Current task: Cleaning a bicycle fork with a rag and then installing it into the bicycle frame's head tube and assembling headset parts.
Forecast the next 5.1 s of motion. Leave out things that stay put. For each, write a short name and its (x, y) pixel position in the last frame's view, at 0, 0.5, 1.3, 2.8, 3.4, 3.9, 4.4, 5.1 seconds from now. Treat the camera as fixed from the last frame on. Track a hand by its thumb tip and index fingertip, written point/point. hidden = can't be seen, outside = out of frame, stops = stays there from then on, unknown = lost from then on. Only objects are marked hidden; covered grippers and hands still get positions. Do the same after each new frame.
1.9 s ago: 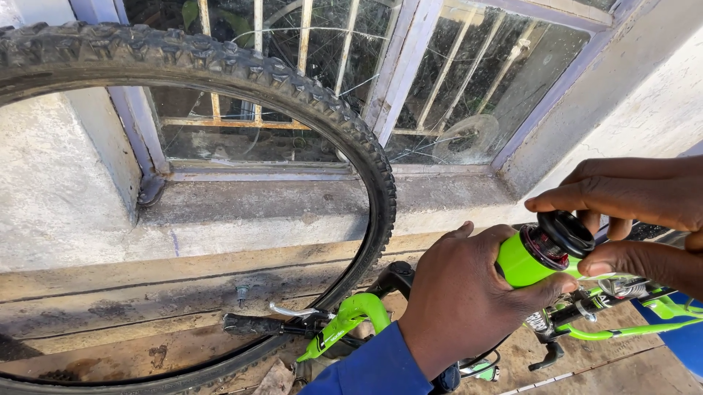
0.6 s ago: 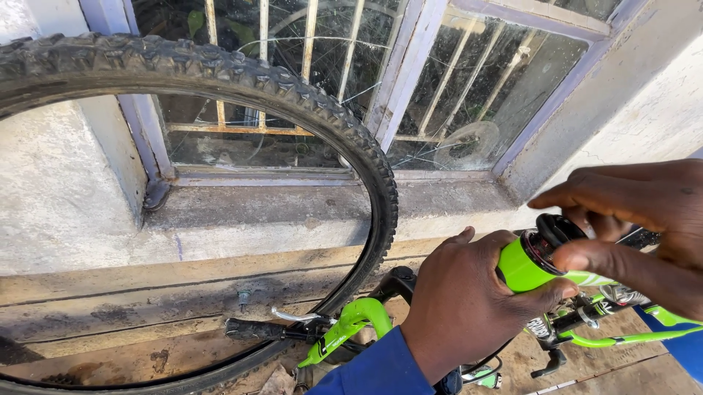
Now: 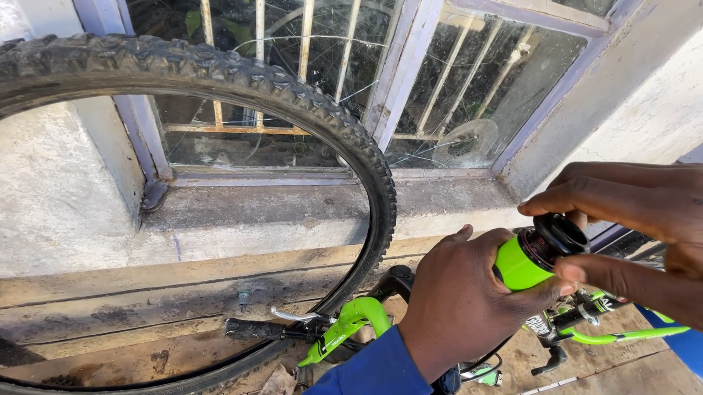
green and black bicycle frame: (558, 295) (557, 295) (562, 291) (555, 300) (545, 302) stops
left hand: (567, 282)/(515, 278) (568, 286)/(506, 280) (573, 285)/(523, 274) (664, 268)/(580, 199) (655, 285)/(574, 198) (588, 237)/(571, 178) (577, 239)/(561, 177) (583, 248)/(560, 180)
right hand: (549, 276)/(520, 203) (546, 273)/(524, 207) (612, 178)/(560, 235) (533, 199)/(573, 241) (530, 199)/(551, 242) stops

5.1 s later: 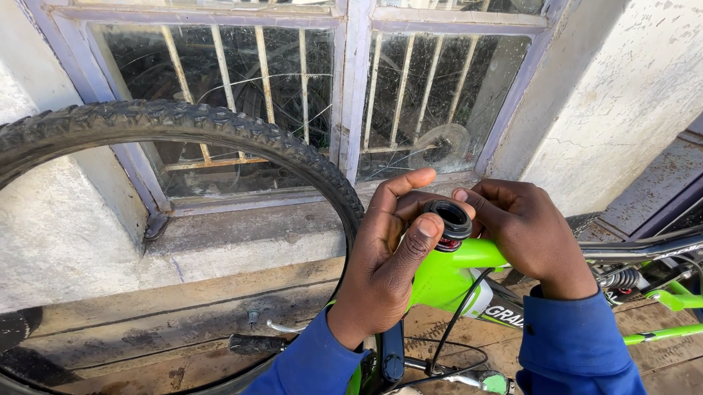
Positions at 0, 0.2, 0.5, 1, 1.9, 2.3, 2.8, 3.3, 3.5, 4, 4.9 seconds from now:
left hand: (428, 226)/(434, 172) (435, 230)/(435, 169) (445, 229)/(431, 173) (456, 246)/(437, 176) (458, 240)/(437, 182) (424, 207)/(456, 182) (430, 217)/(445, 179) (436, 226)/(447, 185) (426, 214)/(457, 182) (436, 224)/(448, 180) (423, 207)/(454, 179)
right hand: (455, 193)/(474, 231) (462, 197)/(470, 227) (456, 195)/(474, 232) (455, 196)/(477, 232) (458, 195)/(478, 232) (455, 194)/(473, 236) (455, 196)/(476, 231) (458, 198)/(479, 233) (455, 197)/(489, 230) (459, 197)/(482, 232) (456, 196)/(478, 241)

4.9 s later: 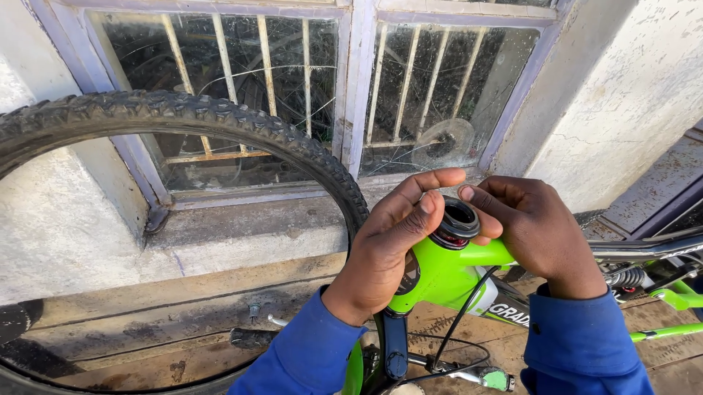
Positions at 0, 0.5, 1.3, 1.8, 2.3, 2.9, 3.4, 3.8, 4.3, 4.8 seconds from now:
black threaded headset nut: (457, 216) (455, 215) (456, 219) (464, 219) (479, 213) (482, 211) (492, 223) (500, 216) (496, 208) (497, 204)
green and black bicycle frame: (483, 285) (483, 286) (483, 289) (483, 290) (489, 285) (494, 284) (501, 293) (504, 289) (505, 284) (501, 280)
left hand: (429, 200)/(462, 172) (436, 216)/(456, 176) (432, 203)/(468, 178) (440, 215)/(460, 169) (460, 212)/(466, 158) (497, 240)/(466, 156) (473, 217)/(485, 170) (561, 226)/(509, 180) (555, 211)/(523, 169) (526, 217)/(526, 169)
right hand: (462, 190)/(483, 236) (463, 190)/(485, 227) (461, 192)/(496, 228) (463, 200)/(494, 233) (478, 198)/(501, 232) (487, 189)/(504, 232) (495, 195)/(517, 239) (492, 192)/(521, 235) (489, 188)/(517, 228) (491, 187)/(489, 218)

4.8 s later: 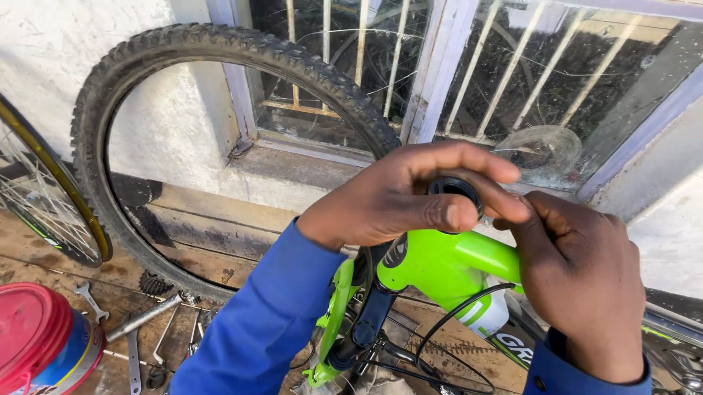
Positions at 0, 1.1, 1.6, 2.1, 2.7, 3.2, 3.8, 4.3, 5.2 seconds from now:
black threaded headset nut: (456, 199) (461, 205) (454, 202) (453, 201) (459, 210) (462, 215) (481, 206) (468, 218) (482, 211)
green and black bicycle frame: (483, 304) (485, 305) (482, 306) (482, 303) (464, 314) (463, 313) (469, 321) (464, 327) (457, 327)
left hand: (467, 215)/(517, 176) (451, 188)/(508, 238) (506, 226)/(467, 206) (430, 209)/(502, 208) (474, 263)/(476, 234) (465, 256)/(485, 214) (477, 264)/(459, 250) (477, 265)/(479, 248) (472, 266)/(474, 242)
right hand: (510, 200)/(500, 235) (519, 200)/(510, 256) (506, 204)/(509, 252) (511, 202)/(508, 242) (531, 213)/(521, 198) (465, 243)/(427, 187) (468, 243)/(467, 184) (480, 247)/(433, 184) (531, 220)/(518, 198)

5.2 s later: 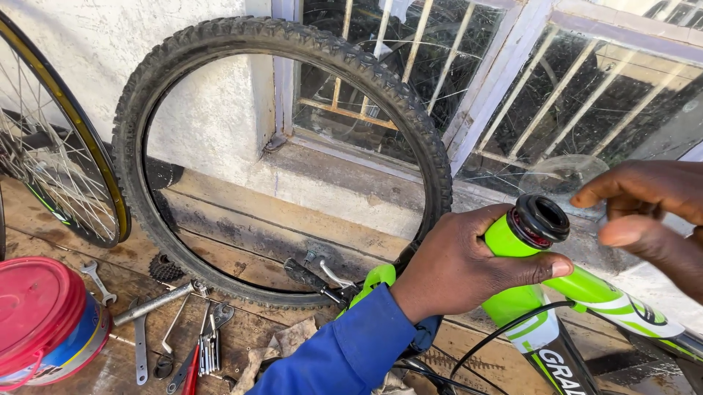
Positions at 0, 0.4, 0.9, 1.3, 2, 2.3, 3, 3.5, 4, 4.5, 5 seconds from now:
green and black bicycle frame: (533, 323) (530, 324) (527, 322) (527, 325) (529, 324) (528, 322) (528, 323) (528, 326) (527, 320) (529, 327) (518, 323)
left hand: (561, 265)/(547, 245) (555, 264)/(535, 251) (557, 268)/(531, 252) (549, 271)/(541, 237) (547, 271)/(534, 247) (559, 269)/(534, 254) (556, 268)/(534, 257) (559, 270)/(513, 259) (556, 268)/(530, 256) (549, 270)/(529, 252) (545, 268)/(520, 251)
right hand: (598, 230)/(577, 209) (549, 250)/(502, 193) (533, 247)/(518, 193) (548, 252)/(511, 181) (530, 259)/(508, 180) (540, 250)/(507, 189) (542, 249)/(508, 190) (531, 249)/(552, 219) (540, 252)/(515, 189) (539, 266)/(513, 190) (493, 197)/(532, 215)

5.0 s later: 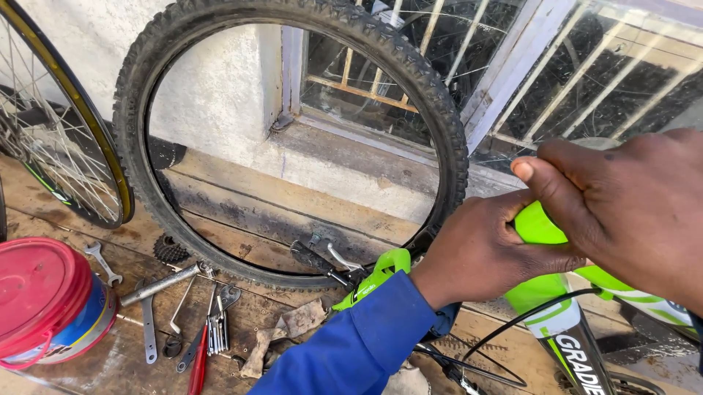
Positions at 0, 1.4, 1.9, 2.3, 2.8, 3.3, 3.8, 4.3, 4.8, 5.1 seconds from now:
green and black bicycle frame: (552, 309) (561, 308) (562, 309) (560, 309) (556, 307) (552, 299) (556, 305) (559, 296) stops
left hand: (589, 253)/(554, 235) (600, 253)/(573, 237) (603, 257)/(572, 237) (598, 257)/(537, 244) (590, 255)/(583, 220) (587, 252)/(574, 223) (584, 250)/(556, 232) (594, 241)/(575, 229) (586, 241)/(581, 204) (595, 243)/(579, 219)
right hand: (525, 179)/(563, 198) (582, 232)/(543, 168) (557, 233)/(553, 185) (541, 198)/(565, 207) (604, 248)/(555, 152) (589, 237)/(550, 170) (577, 255)/(564, 165) (593, 224)/(541, 172) (586, 235)/(548, 164) (564, 294)/(583, 169)

